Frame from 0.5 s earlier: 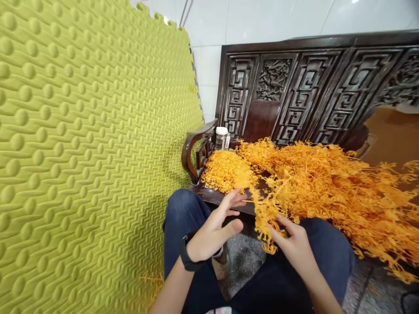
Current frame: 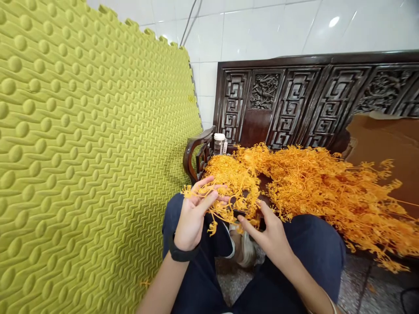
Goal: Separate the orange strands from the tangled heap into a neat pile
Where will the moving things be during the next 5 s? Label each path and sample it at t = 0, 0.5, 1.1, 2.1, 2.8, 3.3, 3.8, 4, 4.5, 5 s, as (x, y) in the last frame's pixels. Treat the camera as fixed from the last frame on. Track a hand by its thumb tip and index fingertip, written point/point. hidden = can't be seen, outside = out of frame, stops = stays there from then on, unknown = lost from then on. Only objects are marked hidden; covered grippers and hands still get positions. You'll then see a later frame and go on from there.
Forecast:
orange plastic flower sprig: (226, 199) (212, 217) (234, 234) (245, 222) (223, 185) (224, 190) (225, 196) (222, 213) (222, 205) (223, 207)
left hand: (219, 192)/(213, 178) (211, 177)/(207, 170) (259, 210)/(258, 210) (250, 175)/(251, 203) (239, 158)/(239, 167) (234, 165)/(231, 176) (236, 174)/(235, 182) (234, 192)/(232, 200) (235, 192)/(233, 195) (239, 199)/(237, 207)
right hand: (243, 218)/(249, 208) (253, 233)/(247, 219) (267, 209)/(263, 210) (257, 163)/(256, 163) (243, 153)/(244, 155) (241, 160)/(242, 161) (240, 167)/(242, 169) (269, 154)/(270, 156) (244, 166)/(243, 154) (232, 191)/(231, 193)

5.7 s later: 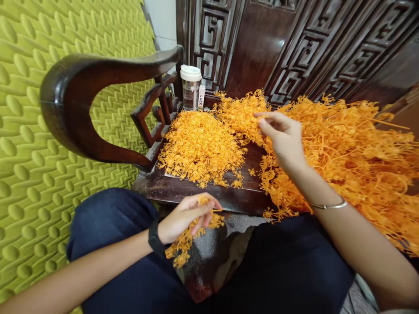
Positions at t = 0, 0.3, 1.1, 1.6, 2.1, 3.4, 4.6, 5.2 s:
orange plastic flower sprig: (191, 231) (191, 226) (189, 218) (191, 217) (184, 219) (182, 225) (179, 230) (182, 221)
left hand: (216, 201)/(220, 210) (209, 192)/(217, 187) (203, 183)/(201, 163) (207, 179)/(210, 174) (203, 176)/(203, 169) (201, 198)/(199, 185) (192, 191)/(199, 197) (189, 184)/(206, 189)
right hand: (258, 124)/(255, 117) (232, 148)/(239, 119) (214, 185)/(206, 171) (209, 174)/(214, 176) (206, 166)/(210, 170) (195, 204)/(196, 184) (293, 106)/(296, 109) (239, 148)/(231, 130)

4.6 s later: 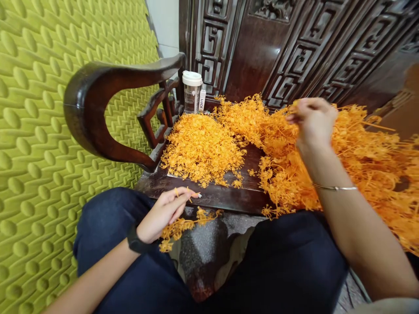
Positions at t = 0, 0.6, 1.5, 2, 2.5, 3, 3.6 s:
orange plastic flower sprig: (183, 224) (186, 216) (192, 209) (191, 209) (194, 213) (189, 211) (183, 222)
left hand: (196, 187)/(202, 193) (193, 180)/(209, 186) (197, 190)/(193, 178) (198, 188)/(191, 166) (205, 190)/(201, 200) (202, 183)/(198, 195) (190, 184)/(190, 192)
right hand: (290, 109)/(292, 112) (240, 147)/(232, 131) (194, 201)/(199, 201) (204, 186)/(207, 186) (212, 179)/(212, 184) (211, 169)/(213, 174) (264, 116)/(262, 114)

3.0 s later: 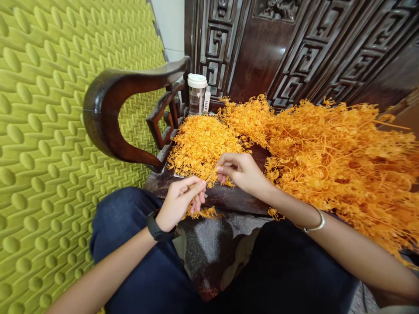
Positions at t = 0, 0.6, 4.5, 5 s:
orange plastic flower sprig: (196, 211) (190, 222) (196, 214) (195, 215)
left hand: (209, 184)/(205, 195) (197, 185)/(197, 192) (190, 185)/(182, 176) (201, 191)/(192, 179)
right hand: (217, 170)/(219, 175) (269, 116)/(268, 115) unknown

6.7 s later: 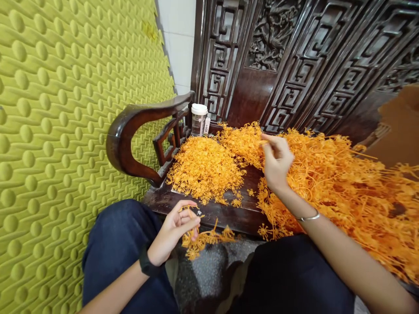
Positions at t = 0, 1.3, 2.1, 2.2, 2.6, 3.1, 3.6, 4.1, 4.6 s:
orange plastic flower sprig: (204, 237) (216, 218) (193, 232) (188, 241) (213, 245) (208, 222) (210, 217) (212, 216) (229, 235)
left hand: (202, 218)/(197, 206) (217, 196)/(203, 187) (216, 198)/(209, 206) (217, 207)/(209, 215) (230, 226)/(222, 224) (213, 195)/(208, 195) (210, 191)/(207, 186) (204, 194)/(205, 180) (224, 226)/(215, 216)
right hand: (261, 145)/(257, 136) (217, 200)/(222, 198) (290, 139)/(296, 140) (327, 127)/(330, 129) (260, 152)/(261, 149) (227, 186)/(224, 187) (222, 206)/(215, 183) (229, 223)/(224, 219) (216, 208)/(216, 199)

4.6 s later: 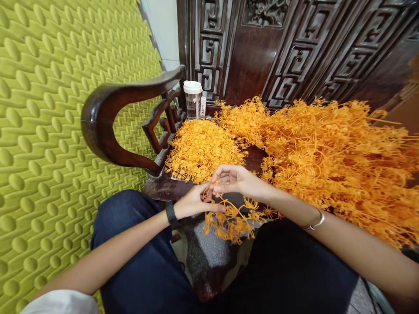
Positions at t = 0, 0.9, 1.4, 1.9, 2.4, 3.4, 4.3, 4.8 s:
orange plastic flower sprig: (230, 218) (201, 250) (230, 233) (224, 214) (216, 223) (222, 233) (205, 224) (206, 238)
left hand: (225, 209)/(216, 200) (229, 238)/(217, 250) (228, 223)/(230, 221) (219, 200)/(222, 195) (224, 204)/(221, 203) (214, 192)/(216, 194) (214, 199)/(210, 192) (214, 203)/(212, 207)
right hand: (215, 192)/(215, 184) (270, 120)/(274, 119) (242, 156)/(234, 140) (233, 177)/(225, 171) (218, 197)/(221, 192) (259, 137)/(265, 120) (215, 197)/(215, 195) (235, 164)/(235, 164)

